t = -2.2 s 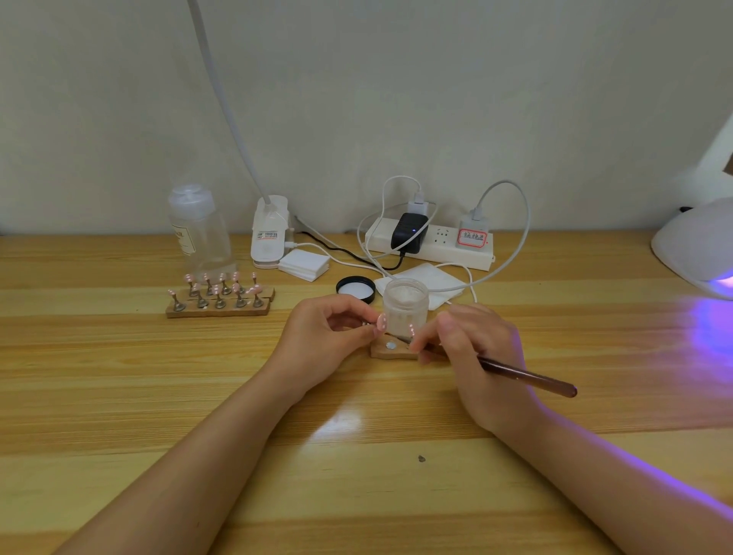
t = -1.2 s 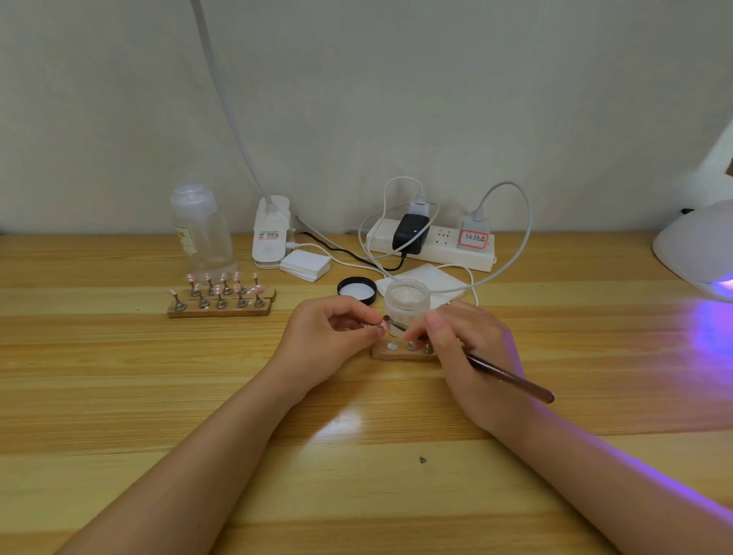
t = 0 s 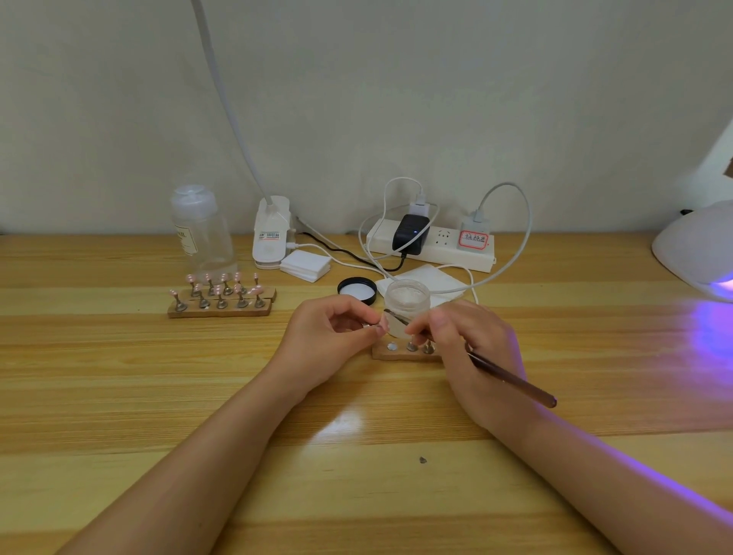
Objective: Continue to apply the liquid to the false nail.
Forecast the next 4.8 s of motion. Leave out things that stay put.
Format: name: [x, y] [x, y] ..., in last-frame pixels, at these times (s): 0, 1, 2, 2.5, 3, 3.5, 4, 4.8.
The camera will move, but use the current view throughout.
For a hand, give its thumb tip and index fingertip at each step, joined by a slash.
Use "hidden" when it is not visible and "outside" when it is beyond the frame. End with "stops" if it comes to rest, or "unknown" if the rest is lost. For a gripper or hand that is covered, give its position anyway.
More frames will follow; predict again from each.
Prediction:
right hand: [438, 309]/[406, 337] [434, 306]/[401, 336] [439, 304]/[406, 344] [436, 300]/[404, 329] [451, 300]/[411, 332] [436, 298]/[404, 325] [450, 300]/[413, 338] [434, 304]/[409, 332]

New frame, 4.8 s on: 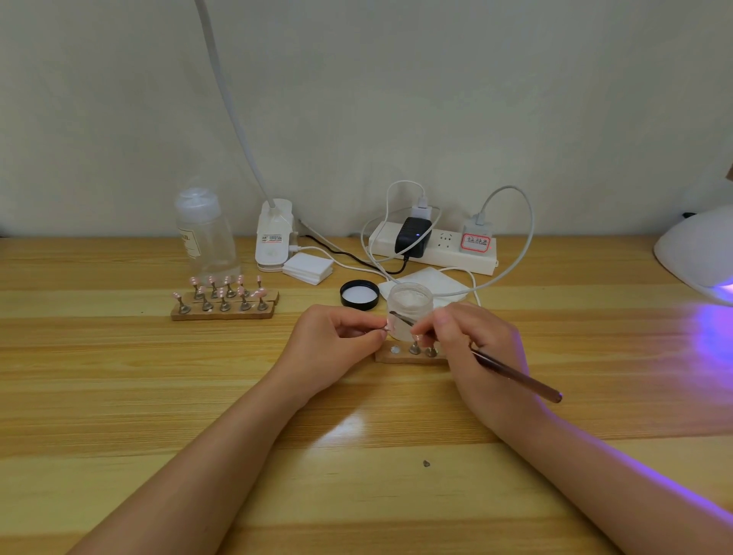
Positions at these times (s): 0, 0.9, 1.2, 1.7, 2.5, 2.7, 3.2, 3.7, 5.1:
brown-handled nail brush: [476, 355] [472, 357] [481, 360] [475, 356] [478, 357] [484, 362] [479, 357] [499, 355] [489, 342]
pink false nail on metal stand: [386, 326] [386, 326] [385, 325] [384, 326] [384, 325] [383, 322] [384, 325] [385, 323] [395, 338]
left hand: [386, 332]/[398, 318] [387, 330]/[397, 319] [388, 327]/[395, 314] [390, 328]/[397, 317] [390, 327]/[398, 315] [389, 325]/[397, 311] [390, 328]/[398, 316] [391, 325]/[396, 314] [405, 344]/[407, 333]
right hand: [438, 308]/[412, 336] [436, 311]/[405, 337] [444, 307]/[413, 348] [440, 306]/[408, 336] [445, 304]/[409, 340] [452, 305]/[412, 345] [445, 305]/[410, 334] [471, 298]/[428, 337] [438, 308]/[434, 316]

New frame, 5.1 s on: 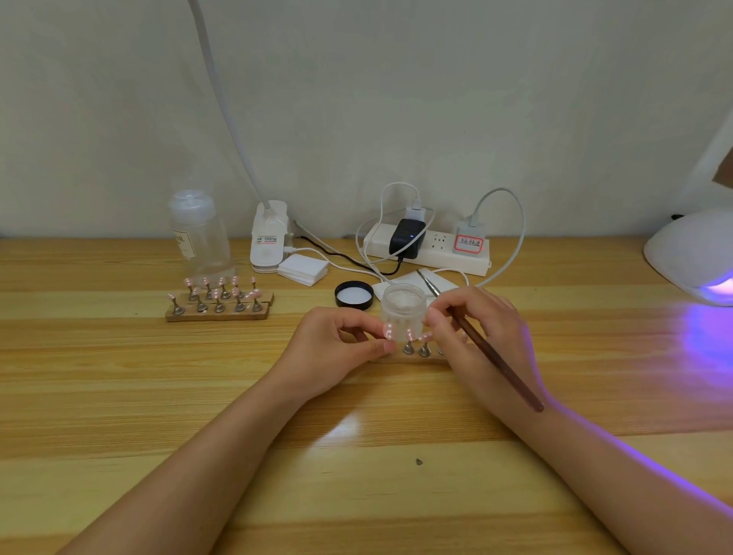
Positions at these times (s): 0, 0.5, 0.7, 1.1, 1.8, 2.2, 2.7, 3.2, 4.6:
brown-handled nail brush: [480, 341] [461, 348] [454, 350] [447, 354] [440, 363] [451, 351] [474, 324] [441, 246] [501, 292]
pink false nail on metal stand: [409, 341] [409, 341] [409, 341] [409, 341] [406, 344] [410, 325] [387, 308] [380, 302] [382, 298]
left hand: [399, 344]/[400, 333] [400, 347]/[399, 339] [406, 364]/[403, 341] [400, 366]/[401, 346] [399, 364]/[407, 344] [413, 342]/[406, 303] [390, 315]/[396, 298] [379, 313]/[387, 291] [373, 312]/[385, 292]
right hand: [430, 308]/[426, 315] [413, 326]/[423, 318] [406, 337]/[419, 320] [403, 352]/[414, 325] [400, 349]/[403, 329] [401, 332]/[411, 303] [427, 297]/[421, 282] [394, 248]/[418, 270] [457, 258]/[443, 267]

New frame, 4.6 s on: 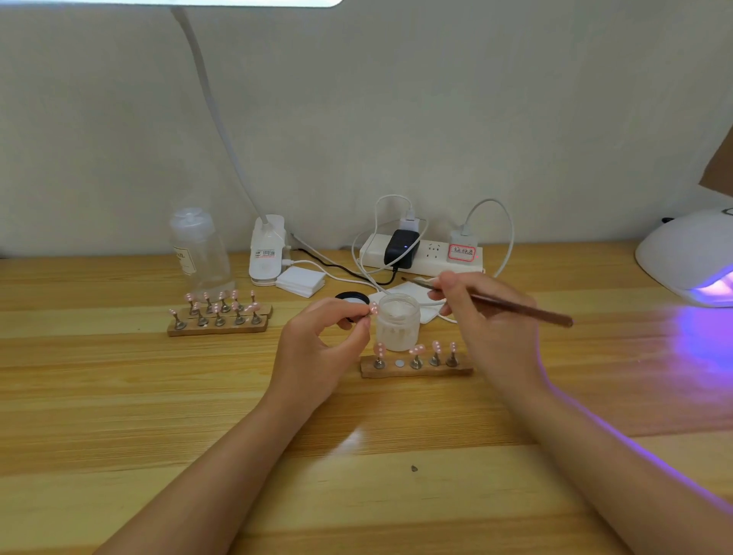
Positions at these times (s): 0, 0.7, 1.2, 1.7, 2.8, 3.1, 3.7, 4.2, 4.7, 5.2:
brown-handled nail brush: [488, 301] [466, 332] [474, 336] [463, 332] [465, 336] [477, 332] [464, 341] [468, 345] [468, 350] [467, 351]
right hand: [444, 269]/[432, 278] [435, 288]/[403, 317] [443, 292]/[409, 326] [432, 291]/[401, 319] [436, 292]/[406, 325] [449, 290]/[415, 326] [440, 299]/[408, 325] [446, 300]/[408, 325] [442, 303]/[404, 332] [443, 305]/[405, 335]

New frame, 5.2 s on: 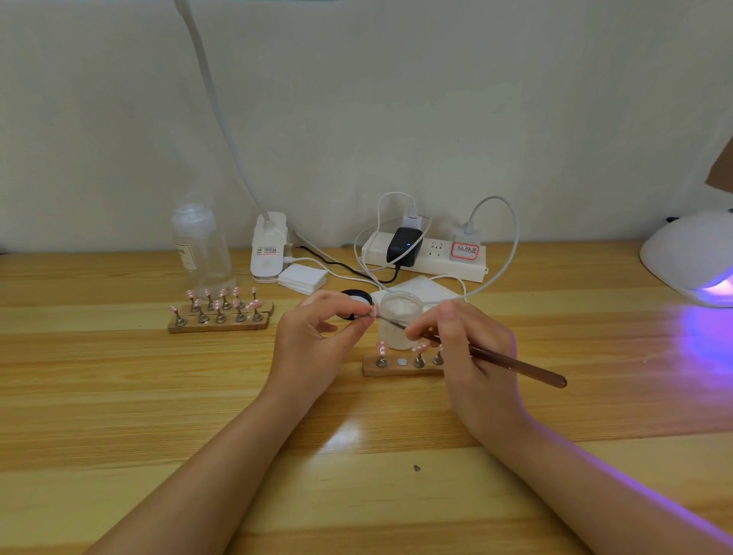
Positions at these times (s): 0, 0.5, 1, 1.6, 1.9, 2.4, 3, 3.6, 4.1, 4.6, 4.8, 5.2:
brown-handled nail brush: [471, 349] [459, 348] [457, 347] [459, 346] [469, 352] [467, 349] [455, 347] [460, 345] [467, 347] [468, 352] [457, 348] [465, 354]
right hand: [447, 302]/[408, 333] [433, 307]/[398, 329] [434, 307]/[400, 327] [434, 303]/[402, 325] [445, 306]/[403, 338] [444, 307]/[403, 333] [429, 306]/[399, 322] [442, 304]/[405, 322] [449, 304]/[409, 325] [443, 304]/[408, 334] [435, 305]/[401, 326] [443, 306]/[409, 338]

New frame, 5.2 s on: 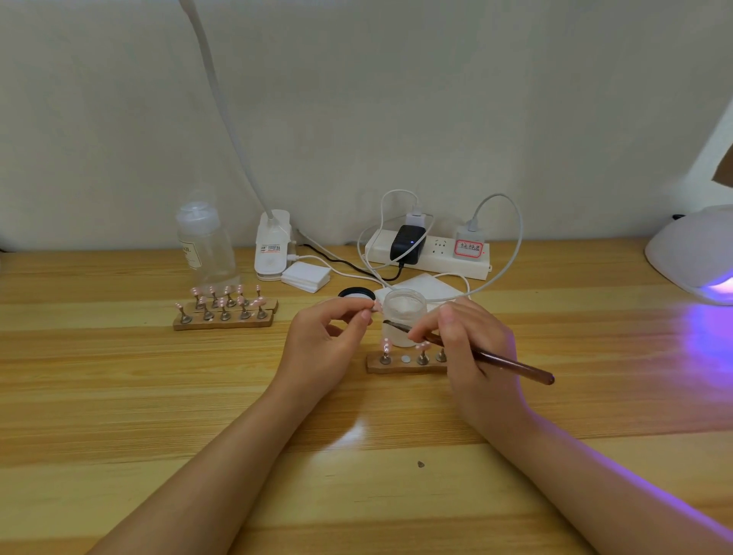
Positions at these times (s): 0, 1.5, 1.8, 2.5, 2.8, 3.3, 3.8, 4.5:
brown-handled nail brush: [470, 351] [468, 338] [462, 342] [450, 327] [440, 333] [457, 332] [447, 349] [458, 346]
pink false nail on metal stand: [377, 306] [377, 303] [376, 302] [387, 308] [395, 317] [409, 323] [408, 347] [404, 351]
left hand: [372, 310]/[388, 298] [371, 312]/[388, 298] [371, 311]/[385, 297] [382, 317]/[394, 297] [390, 327]/[405, 305] [395, 334]/[400, 317] [409, 366]/[404, 329] [404, 366]/[400, 344]
right hand: [447, 303]/[414, 335] [459, 291]/[412, 311] [446, 293]/[399, 319] [393, 316]/[405, 299] [387, 326]/[399, 307] [400, 324]/[413, 310] [405, 349]/[409, 332] [413, 349]/[426, 334]

